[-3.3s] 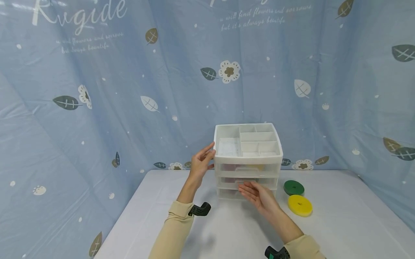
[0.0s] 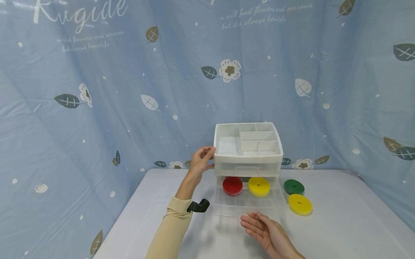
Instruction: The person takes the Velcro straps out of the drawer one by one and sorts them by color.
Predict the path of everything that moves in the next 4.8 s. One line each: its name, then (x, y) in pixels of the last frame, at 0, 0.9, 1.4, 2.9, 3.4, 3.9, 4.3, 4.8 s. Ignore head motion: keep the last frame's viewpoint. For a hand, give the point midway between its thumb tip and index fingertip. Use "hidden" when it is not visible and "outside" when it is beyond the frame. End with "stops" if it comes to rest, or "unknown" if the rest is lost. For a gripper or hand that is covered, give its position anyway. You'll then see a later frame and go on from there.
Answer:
right hand: (252, 214) (244, 214) (247, 201) (250, 192) (250, 196) stops

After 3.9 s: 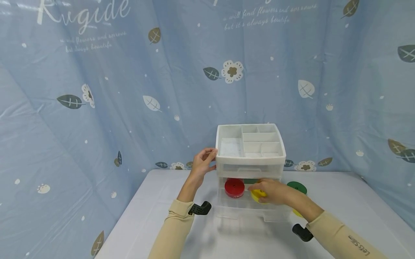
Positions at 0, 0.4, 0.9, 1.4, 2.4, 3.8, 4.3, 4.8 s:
yellow Velcro strap roll: (259, 195) (259, 196) (262, 196) (277, 187) (324, 203) (321, 206) stops
right hand: (254, 199) (254, 201) (254, 201) (268, 192) (317, 204) (313, 208) (310, 208) (296, 200)

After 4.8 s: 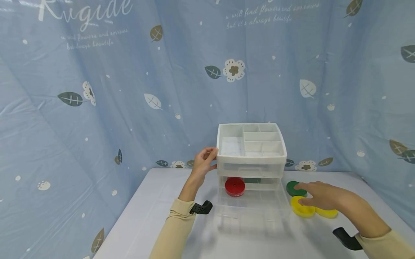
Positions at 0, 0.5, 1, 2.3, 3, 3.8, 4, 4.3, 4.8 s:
red Velcro strap roll: (235, 186) (235, 186) (235, 186) (229, 187) (231, 192) (232, 194) (233, 194) (237, 194) (254, 193)
right hand: (296, 199) (268, 193) (246, 195) (224, 192) (228, 198) (228, 199) (229, 200) (232, 200) (248, 198)

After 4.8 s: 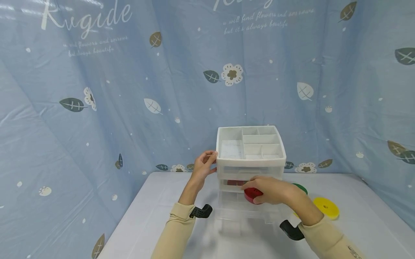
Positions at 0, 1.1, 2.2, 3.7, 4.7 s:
red Velcro strap roll: (254, 195) (311, 215) (309, 231) (308, 232) (312, 230)
right hand: (248, 200) (305, 218) (303, 236) (294, 238) (255, 232)

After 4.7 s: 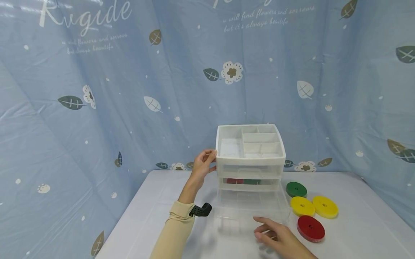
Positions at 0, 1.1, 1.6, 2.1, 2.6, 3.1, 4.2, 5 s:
clear plastic drawer: (251, 202) (251, 202) (251, 202) (250, 202) (250, 202) (251, 201) (250, 187) (249, 183)
right hand: (254, 230) (251, 217) (250, 215) (251, 216) (251, 215) (251, 214) (245, 190) (248, 186)

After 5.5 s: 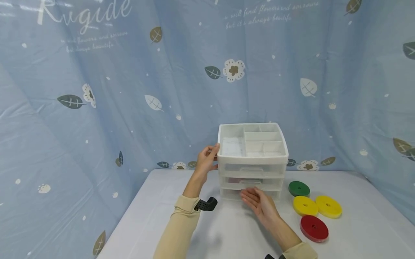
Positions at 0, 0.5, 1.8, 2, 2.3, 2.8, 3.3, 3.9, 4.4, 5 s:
clear plastic drawer: (250, 194) (250, 194) (250, 197) (251, 200) (251, 204) (252, 210) stops
right hand: (251, 190) (252, 197) (253, 202) (254, 207) (256, 213) (256, 223) (256, 224) (252, 227) (239, 231) (234, 210)

